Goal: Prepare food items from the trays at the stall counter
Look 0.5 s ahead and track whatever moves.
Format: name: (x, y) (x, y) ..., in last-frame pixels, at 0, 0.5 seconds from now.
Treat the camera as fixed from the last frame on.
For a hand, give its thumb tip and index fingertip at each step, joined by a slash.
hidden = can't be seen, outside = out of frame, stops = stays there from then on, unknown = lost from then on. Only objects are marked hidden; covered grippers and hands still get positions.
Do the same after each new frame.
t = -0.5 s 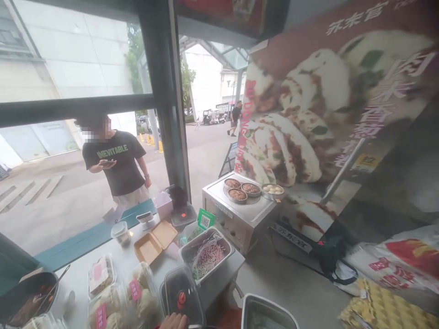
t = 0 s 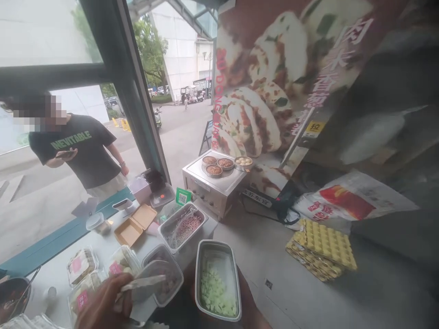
metal tub of chopped green vegetables: (218, 281) outside
clear lid with orange valve: (161, 282) (160, 324)
right hand: (229, 260)/(206, 275) (189, 292)/(163, 292)

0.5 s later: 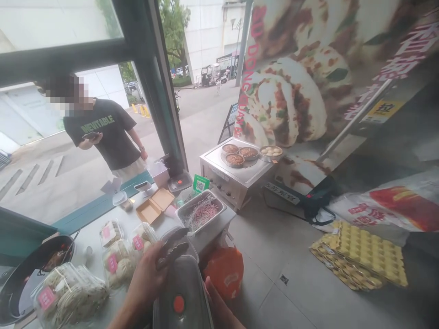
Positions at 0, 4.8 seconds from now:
metal tongs with red loop handle: (165, 254) (102, 319)
metal tub with dark contents: (188, 249) (177, 319)
left hand: (169, 257)/(171, 258) (104, 310)/(115, 307)
right hand: (208, 276)/(182, 270) (176, 289)/(160, 311)

